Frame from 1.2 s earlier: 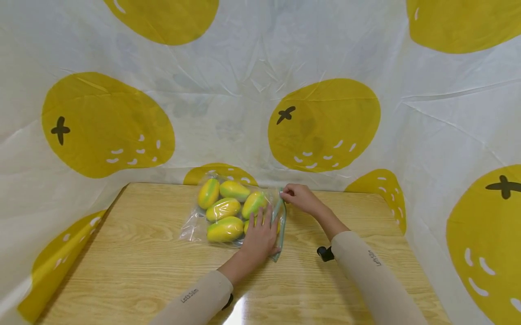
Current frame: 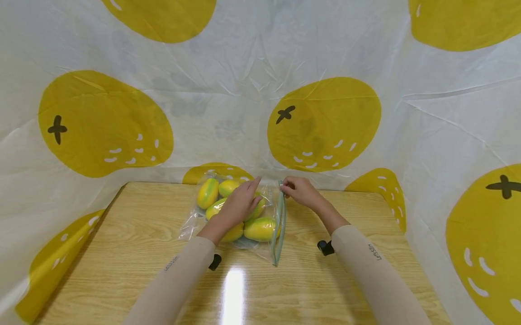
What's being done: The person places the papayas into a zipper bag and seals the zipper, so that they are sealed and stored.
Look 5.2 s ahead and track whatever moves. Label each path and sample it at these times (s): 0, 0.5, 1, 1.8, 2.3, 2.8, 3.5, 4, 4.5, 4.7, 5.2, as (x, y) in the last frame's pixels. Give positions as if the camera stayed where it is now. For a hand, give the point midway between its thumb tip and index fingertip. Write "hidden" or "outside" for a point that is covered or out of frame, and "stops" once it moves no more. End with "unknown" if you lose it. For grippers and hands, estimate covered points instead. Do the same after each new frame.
clear zipper bag of papayas: (237, 214) (238, 213) (239, 214) (244, 209) (246, 212) (247, 214) (250, 215) stops
left hand: (267, 189) (278, 178) (282, 183) (274, 175) (274, 174) (276, 170) (279, 176) (269, 183) (232, 194) (218, 198) (211, 204)
right hand: (286, 191) (285, 189) (284, 189) (289, 210) (296, 230) (305, 250) (307, 256) (306, 219) (295, 205) stops

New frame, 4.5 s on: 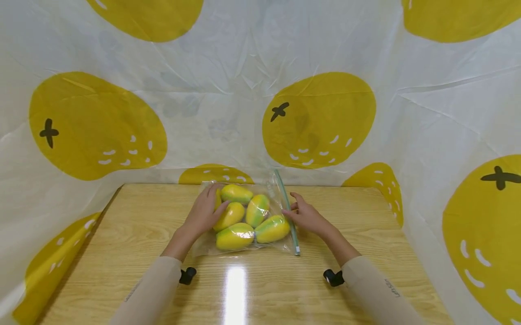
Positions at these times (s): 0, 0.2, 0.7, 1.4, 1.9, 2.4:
clear zipper bag of papayas: (246, 216) (245, 216) (245, 217) (256, 217) (274, 215) (278, 211)
left hand: (228, 193) (214, 197) (207, 204) (226, 205) (242, 206) (247, 201)
right hand: (292, 202) (290, 202) (289, 202) (297, 203) (317, 203) (320, 199)

